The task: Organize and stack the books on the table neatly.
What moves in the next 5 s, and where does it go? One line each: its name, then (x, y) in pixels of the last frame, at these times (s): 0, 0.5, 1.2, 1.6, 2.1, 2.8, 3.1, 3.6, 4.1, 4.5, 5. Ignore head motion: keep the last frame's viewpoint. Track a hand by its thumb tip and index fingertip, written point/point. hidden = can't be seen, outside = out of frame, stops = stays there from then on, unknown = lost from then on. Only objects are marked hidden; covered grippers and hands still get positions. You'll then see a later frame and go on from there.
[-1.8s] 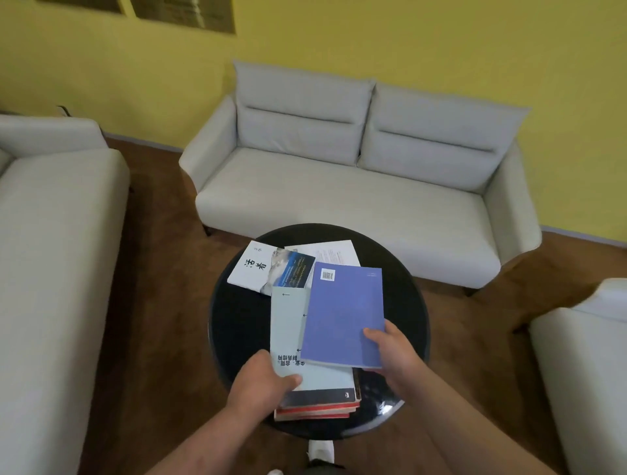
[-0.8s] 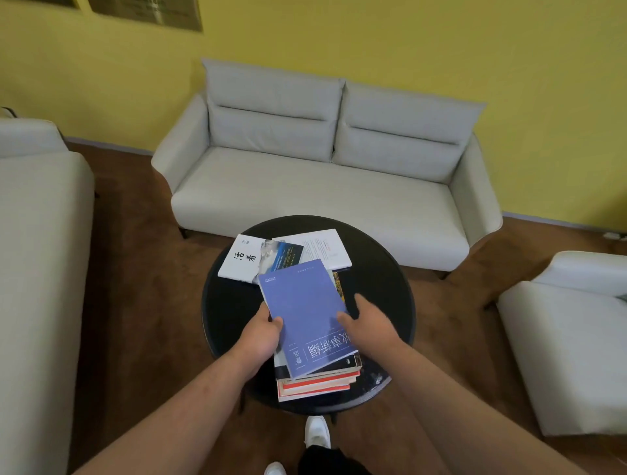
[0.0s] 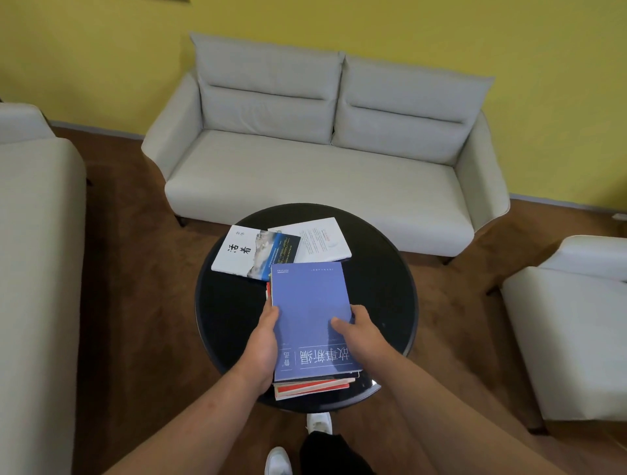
purple book: (312, 320) (308, 324) (300, 345) (302, 362) stops
white and blue mountain-cover book: (256, 254) (256, 254) (256, 254) (256, 254) (258, 249) (253, 237) (255, 240) (259, 214) (296, 298) (306, 313) (290, 309)
white book with grey sketch: (315, 241) (315, 241) (315, 241) (313, 238) (325, 248) (320, 258) (330, 261) (360, 267) (388, 278) (377, 294) (344, 285)
left hand: (280, 304)/(288, 296) (286, 304)/(289, 299) (284, 299)/(279, 292) (255, 267)/(246, 281) (257, 264)/(259, 258) (232, 243)/(237, 240) (231, 245)/(237, 243) (232, 215)/(237, 214) (284, 287)/(279, 291) (294, 310)/(283, 311) (296, 306)/(285, 307)
right hand: (334, 317)/(340, 309) (334, 305)/(329, 299) (338, 292)/(335, 288) (331, 258)/(322, 237) (332, 281)/(330, 266) (333, 265)/(332, 236) (332, 273)/(348, 249) (364, 269)/(363, 265) (391, 281)/(393, 272) (377, 293)/(379, 277) (307, 305)/(324, 288)

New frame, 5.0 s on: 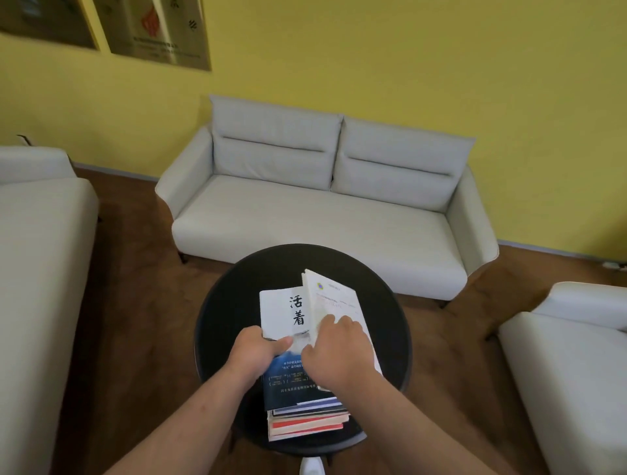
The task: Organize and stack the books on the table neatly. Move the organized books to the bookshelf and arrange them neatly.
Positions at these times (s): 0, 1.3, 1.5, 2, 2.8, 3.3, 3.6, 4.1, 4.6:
white book with grey sketch: (338, 318) (306, 340) (308, 338) (337, 336) (346, 335) (366, 339) (353, 339) (317, 355) outside
stack of books with red bottom book: hidden (309, 394) (312, 391) (333, 353) (340, 350) (351, 357) (348, 353) (312, 362) outside
left hand: (293, 338)/(283, 340) (288, 336)/(280, 324) (291, 340)/(288, 343) (319, 338)/(312, 338) (323, 329)/(324, 335) (333, 336)/(320, 345) (320, 338)/(328, 343) (293, 372)/(283, 357) outside
right hand: (304, 337)/(320, 322) (315, 349)/(315, 335) (315, 352)/(318, 334) (348, 335)/(335, 347) (354, 332)/(341, 346) (370, 339)/(355, 353) (362, 339)/(352, 353) (337, 351)/(316, 318) outside

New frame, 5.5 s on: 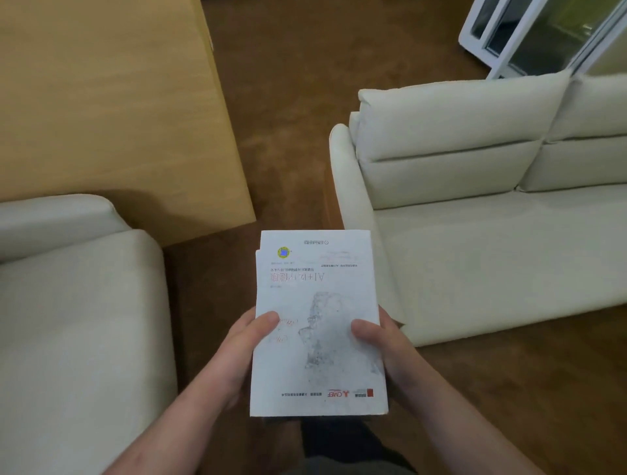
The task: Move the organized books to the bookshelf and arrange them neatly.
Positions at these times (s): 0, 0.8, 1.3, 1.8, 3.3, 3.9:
white book with grey sketch: (317, 321) (305, 108) (323, 52) (332, 20) outside outside
stack of books with red bottom book: (317, 326) (305, 111) (322, 54) (331, 22) outside outside
left hand: (280, 319)/(287, 311) (285, 91)/(290, 113) (305, 42)/(308, 63) (318, 11)/(321, 32) outside outside
right hand: (344, 330)/(336, 303) (319, 100)/(318, 115) (333, 42)/(338, 51) (341, 11)/(344, 21) outside outside

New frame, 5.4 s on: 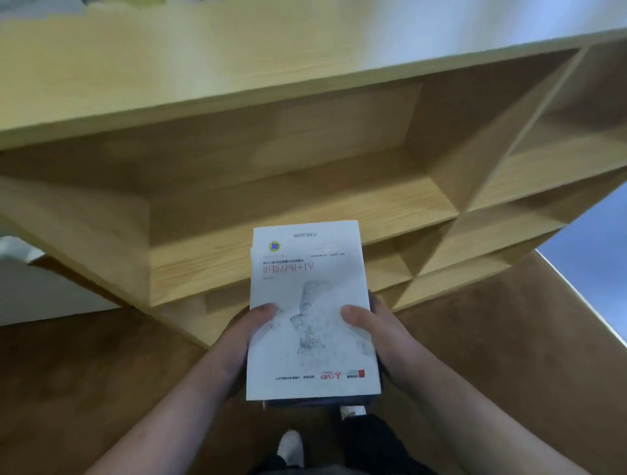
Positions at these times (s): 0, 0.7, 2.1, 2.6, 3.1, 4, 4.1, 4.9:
purple book: hidden hidden hidden (235, 215) (190, 211) (131, 184) stops
white and blue mountain-cover book: hidden hidden hidden (226, 218) (179, 213) (117, 186) stops
white book with grey sketch: (312, 309) (280, 190) (239, 205) (219, 227) (172, 222) (114, 204) stops
stack of books with red bottom book: (312, 316) (282, 198) (258, 189) (241, 204) (200, 200) (170, 198) stops
left hand: (287, 314)/(292, 312) (258, 195)/(255, 202) (218, 199)/(206, 192) (253, 229)/(228, 205) (196, 219)/(179, 207) (191, 218)/(149, 197) (189, 217)/(147, 192) (192, 218)/(162, 196)
right hand: (339, 312)/(339, 293) (305, 193)/(301, 179) (278, 193)/(280, 166) (264, 218)/(261, 192) (221, 227)/(211, 195) (201, 232)/(191, 183) (200, 229)/(190, 184) (200, 234)/(186, 183)

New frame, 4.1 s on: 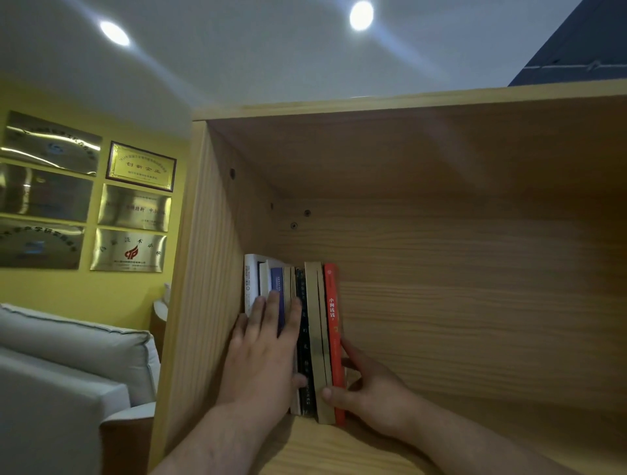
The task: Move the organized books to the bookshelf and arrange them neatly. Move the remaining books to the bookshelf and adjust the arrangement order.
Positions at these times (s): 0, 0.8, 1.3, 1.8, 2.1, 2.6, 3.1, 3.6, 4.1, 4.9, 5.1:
purple book: (277, 289) (276, 284) (276, 286) (276, 324) (276, 324) (276, 324) (276, 324) (276, 324) hidden hidden hidden
white and blue mountain-cover book: (265, 282) (264, 279) (264, 280) (262, 319) (262, 319) (262, 319) (262, 319) hidden hidden hidden hidden
white book with grey sketch: (252, 292) (251, 285) (251, 288) (248, 318) (248, 318) (248, 318) (248, 318) (248, 318) hidden hidden hidden
stack of books with red bottom book: (300, 338) (298, 334) (297, 334) (298, 324) (298, 324) (298, 324) (298, 324) (298, 324) hidden hidden hidden
left hand: (313, 362)/(294, 284) (317, 363)/(308, 286) (316, 369)/(301, 293) (313, 418)/(300, 369) (305, 422)/(296, 392) outside unknown
right hand: (319, 388)/(333, 323) (313, 401)/(333, 310) (312, 400)/(334, 314) (357, 439)/(345, 398) (361, 434)/(350, 417) outside unknown

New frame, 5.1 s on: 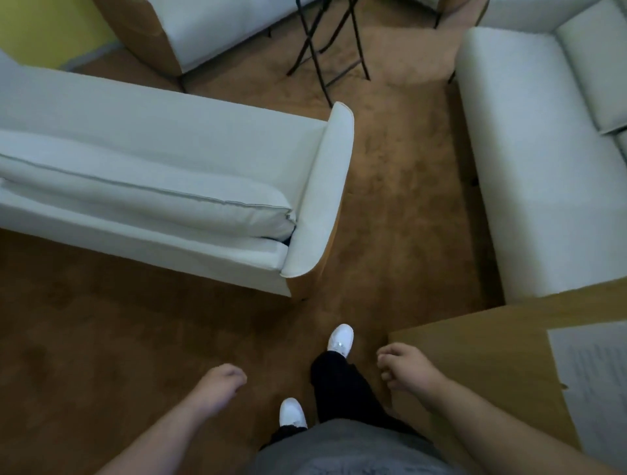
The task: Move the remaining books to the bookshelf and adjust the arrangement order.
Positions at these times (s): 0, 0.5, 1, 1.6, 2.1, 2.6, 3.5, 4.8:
left hand: (242, 375)/(246, 377) (311, 248)/(312, 248) (348, 176)/(350, 177) (352, 116)/(353, 122) (376, 44)/(379, 47) (366, 17)/(366, 20) outside outside
right hand: (383, 361)/(377, 359) (416, 249)/(410, 249) (443, 207)/(440, 210) (446, 136)/(443, 139) (471, 64)/(468, 68) (453, 24)/(453, 34) outside outside

